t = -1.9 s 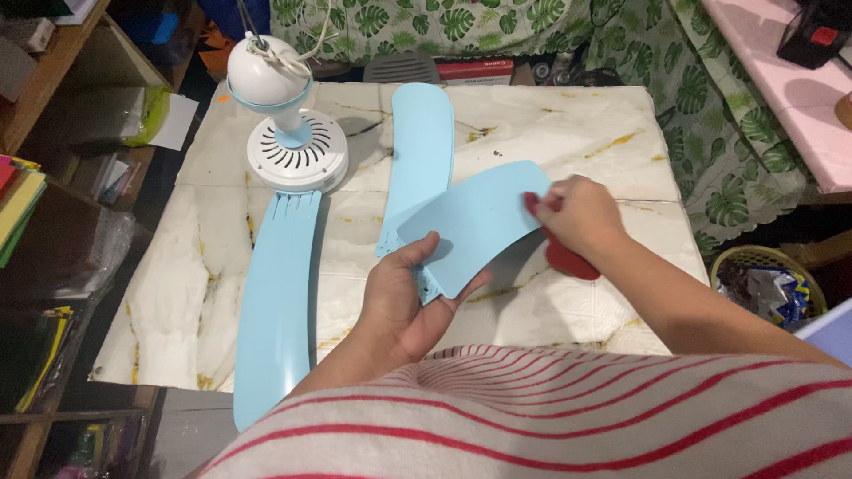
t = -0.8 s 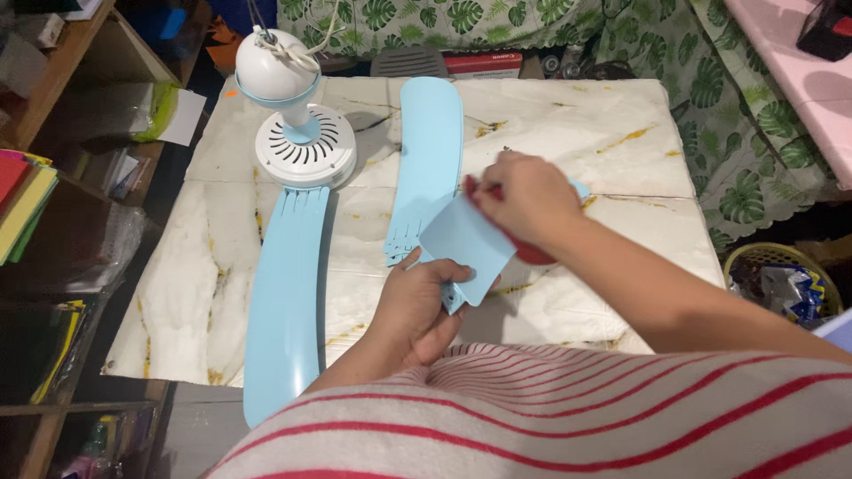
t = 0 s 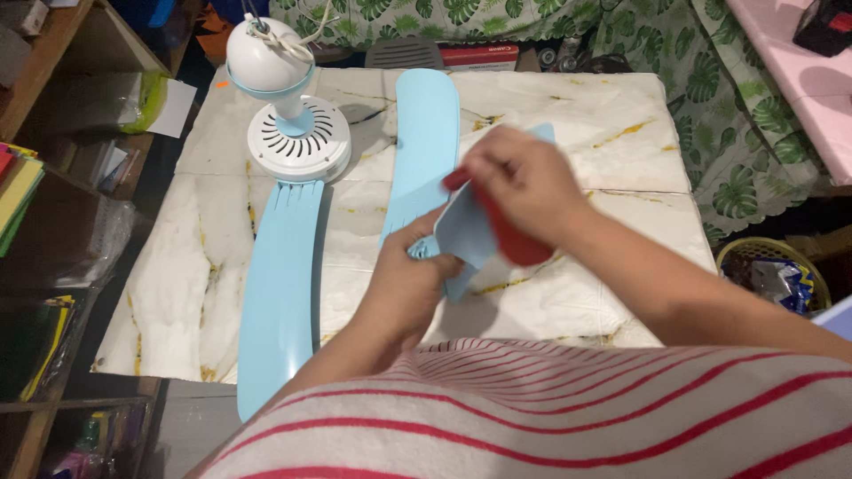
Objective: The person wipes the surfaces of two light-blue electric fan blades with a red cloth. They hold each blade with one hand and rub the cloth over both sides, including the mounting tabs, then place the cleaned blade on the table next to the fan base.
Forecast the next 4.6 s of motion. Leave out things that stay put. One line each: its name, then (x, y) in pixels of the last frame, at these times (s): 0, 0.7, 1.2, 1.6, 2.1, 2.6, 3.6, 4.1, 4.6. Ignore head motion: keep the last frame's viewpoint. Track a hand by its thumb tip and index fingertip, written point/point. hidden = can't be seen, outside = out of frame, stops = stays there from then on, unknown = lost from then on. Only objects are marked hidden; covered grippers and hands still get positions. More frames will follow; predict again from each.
light-blue fan blade: (474, 220) (471, 211) (493, 214) (469, 227) (490, 213) (462, 221) (476, 204) (489, 204) (480, 216)
red cloth: (511, 233) (517, 228) (582, 203) (513, 256) (569, 205) (503, 254) (552, 202) (579, 184) (570, 190)
left hand: (458, 268)/(466, 210) (444, 261)/(460, 205) (432, 275)/(461, 227) (443, 263)/(462, 221) (445, 271)/(470, 214) (432, 262)/(455, 219) (413, 271)/(443, 220) (410, 281)/(441, 231) (408, 299)/(434, 247)
right hand: (473, 165)/(469, 173) (483, 185)/(474, 175) (565, 151)/(557, 143) (481, 222)/(470, 211) (553, 156)/(545, 146) (486, 212)/(476, 197) (537, 154)/(531, 146) (571, 135)/(567, 129) (561, 141)/(550, 143)

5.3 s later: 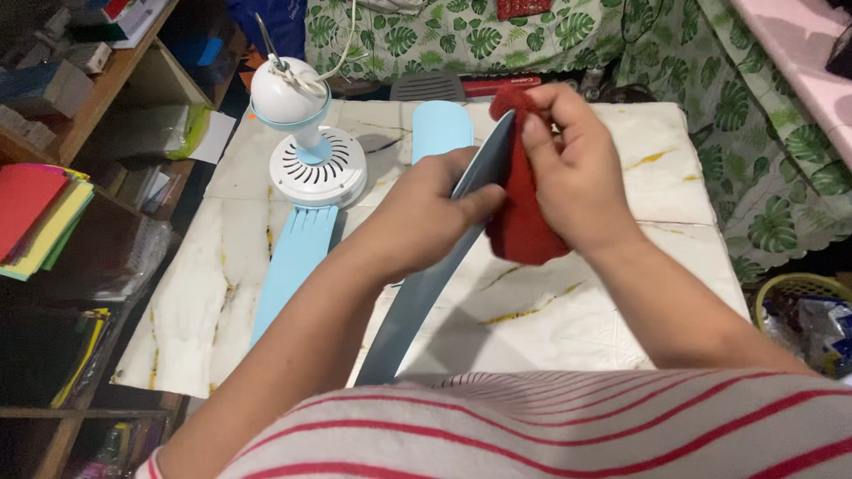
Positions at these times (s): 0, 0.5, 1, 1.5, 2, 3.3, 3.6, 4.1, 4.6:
light-blue fan blade: (437, 270) (447, 282) (458, 283) (431, 144) (477, 251) (496, 256) (497, 258) (484, 282) (505, 262)
red cloth: (522, 200) (475, 143) (497, 131) (563, 177) (522, 216) (523, 189) (555, 185) (475, 209) (532, 192)
left hand: (488, 212)/(494, 178) (488, 189)/(509, 142) (463, 233)/(504, 171) (374, 62)/(353, 20) (414, 193)/(435, 188) (471, 246)/(479, 227) (461, 255)/(469, 236) (468, 251)/(473, 233) (474, 260)/(484, 238)
right hand: (529, 122)/(520, 112) (492, 159)/(500, 105) (522, 122)/(504, 127) (560, 104)/(528, 127) (504, 196)/(509, 180) (539, 180)/(545, 195) (561, 155)/(553, 177) (486, 193)/(500, 218) (539, 172)/(541, 195)

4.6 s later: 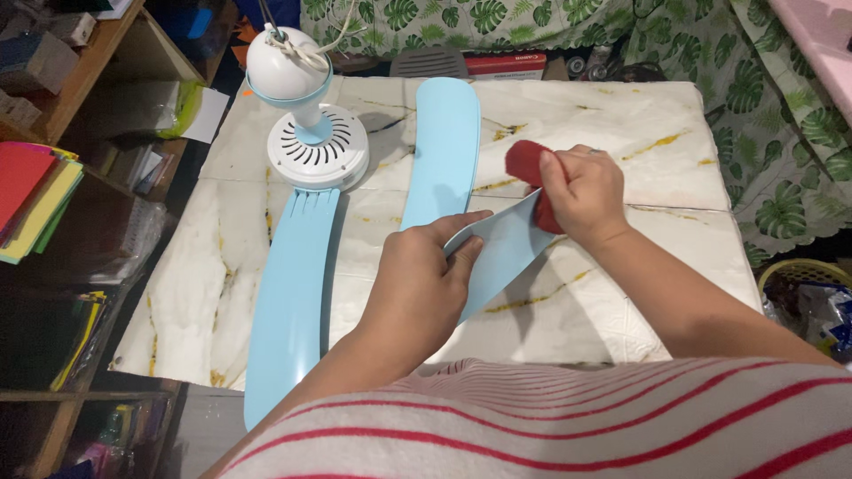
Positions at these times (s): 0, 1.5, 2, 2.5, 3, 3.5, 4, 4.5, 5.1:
light-blue fan blade: (509, 245) (557, 244) (530, 259) (540, 271) (546, 270) (549, 271) (554, 277) (530, 260) (530, 276)
red cloth: (535, 176) (634, 234) (574, 149) (484, 174) (487, 177) (498, 205) (500, 210) (551, 147) (596, 256)
left hand: (478, 243)/(487, 221) (483, 221)/(488, 198) (471, 229)/(452, 149) (495, 236)/(486, 168) (501, 239)/(489, 170) (507, 238)/(505, 181) (514, 244)/(522, 203) (485, 237)/(458, 154) (464, 213)/(459, 192)
right hand: (544, 155)/(544, 179) (571, 244)/(586, 235) (568, 93)/(587, 94) (468, 168)/(471, 158) (472, 171)/(469, 163) (471, 172)/(439, 169) (488, 180)/(447, 180) (515, 107)/(502, 96) (535, 257)/(524, 246)

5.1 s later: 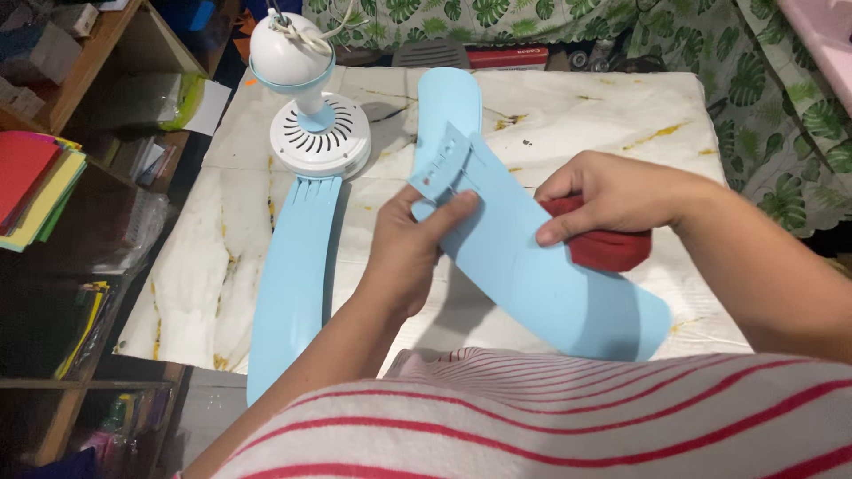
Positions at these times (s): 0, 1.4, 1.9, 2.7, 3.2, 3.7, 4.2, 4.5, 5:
light-blue fan blade: (535, 263) (523, 284) (526, 293) (528, 299) (546, 311) (523, 282) (537, 284) (540, 285) (546, 284)
red cloth: (602, 243) (489, 226) (492, 240) (508, 262) (512, 266) (583, 276) (500, 222) (500, 229) (527, 199)
left hand: (468, 199)/(463, 178) (398, 162)/(464, 162) (412, 155)/(472, 159) (409, 157)/(463, 167) (417, 159)/(467, 169) (406, 154)/(465, 162) (479, 243)/(480, 185) (481, 243)/(482, 193) (487, 226)/(474, 183)
right hand: (540, 243)/(529, 233) (468, 193)/(468, 177) (470, 214)/(463, 202) (466, 234)/(461, 229) (457, 216)/(455, 221) (508, 245)/(495, 245) (466, 191)/(461, 182) (461, 198)/(456, 190) (484, 142)/(484, 134)

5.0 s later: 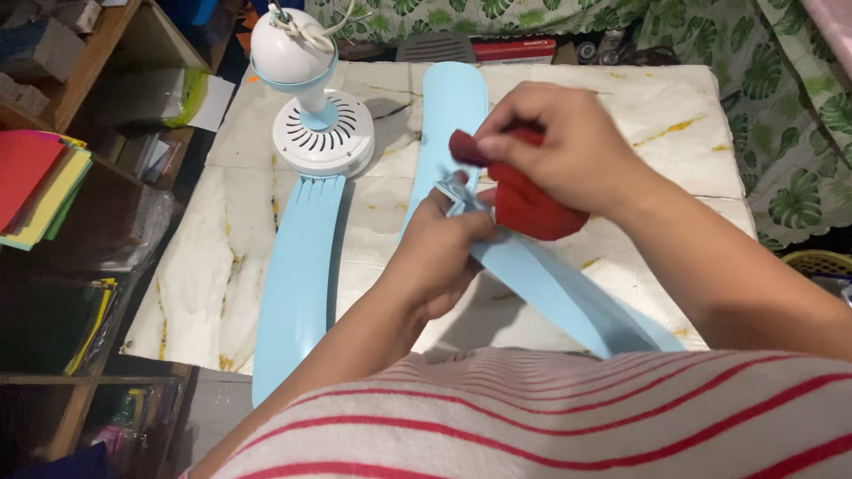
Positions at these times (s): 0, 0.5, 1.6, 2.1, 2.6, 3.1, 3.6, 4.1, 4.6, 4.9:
light-blue fan blade: (549, 285) (542, 295) (545, 282) (549, 311) (563, 322) (516, 284) (518, 293) (519, 297) (517, 297) (507, 300)
red cloth: (530, 200) (532, 236) (547, 194) (501, 270) (519, 288) (508, 240) (500, 253) (506, 257) (496, 262) (510, 277)
left hand: (490, 226)/(476, 183) (513, 253)/(519, 206) (525, 235)/(491, 201) (381, 147)/(476, 146) (401, 147)/(454, 156) (412, 143)/(458, 134) (417, 149)/(472, 143) (410, 146)/(477, 150) (376, 150)/(480, 147) (376, 147)/(474, 148)
right hand: (486, 142)/(486, 134) (474, 222)/(453, 204) (503, 128)/(500, 136) (443, 209)/(443, 200) (459, 239)/(456, 231) (471, 182)/(475, 169) (461, 200)/(463, 190) (467, 209)/(471, 203) (450, 211)/(452, 202) (465, 236)/(465, 227)

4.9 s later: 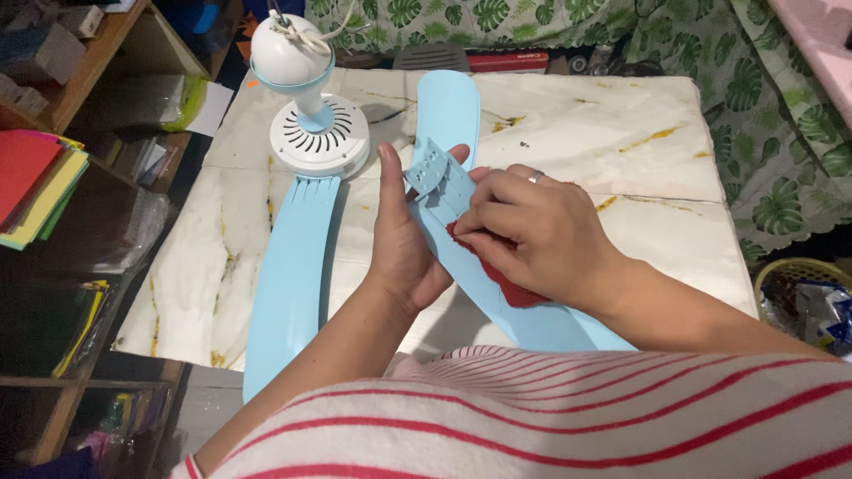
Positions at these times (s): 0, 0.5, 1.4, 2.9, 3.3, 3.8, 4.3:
light-blue fan blade: (503, 301) (497, 292) (515, 307) (509, 272) (521, 288) (518, 283) (492, 294)
red cloth: (506, 277) (508, 281) (502, 277) (563, 253) (496, 244) (503, 221) (490, 262)
left hand: (372, 147)/(471, 149) (366, 145)/(463, 147) (369, 150)/(447, 145) (437, 214)/(453, 149) (454, 235)/(466, 175) (451, 233)/(469, 163) (373, 144)/(449, 151)
right hand: (461, 237)/(461, 228) (460, 242)/(462, 234) (452, 238)/(450, 233) (513, 221)/(515, 214) (452, 195)/(454, 184) (468, 174)/(475, 155) (463, 233)/(456, 217)

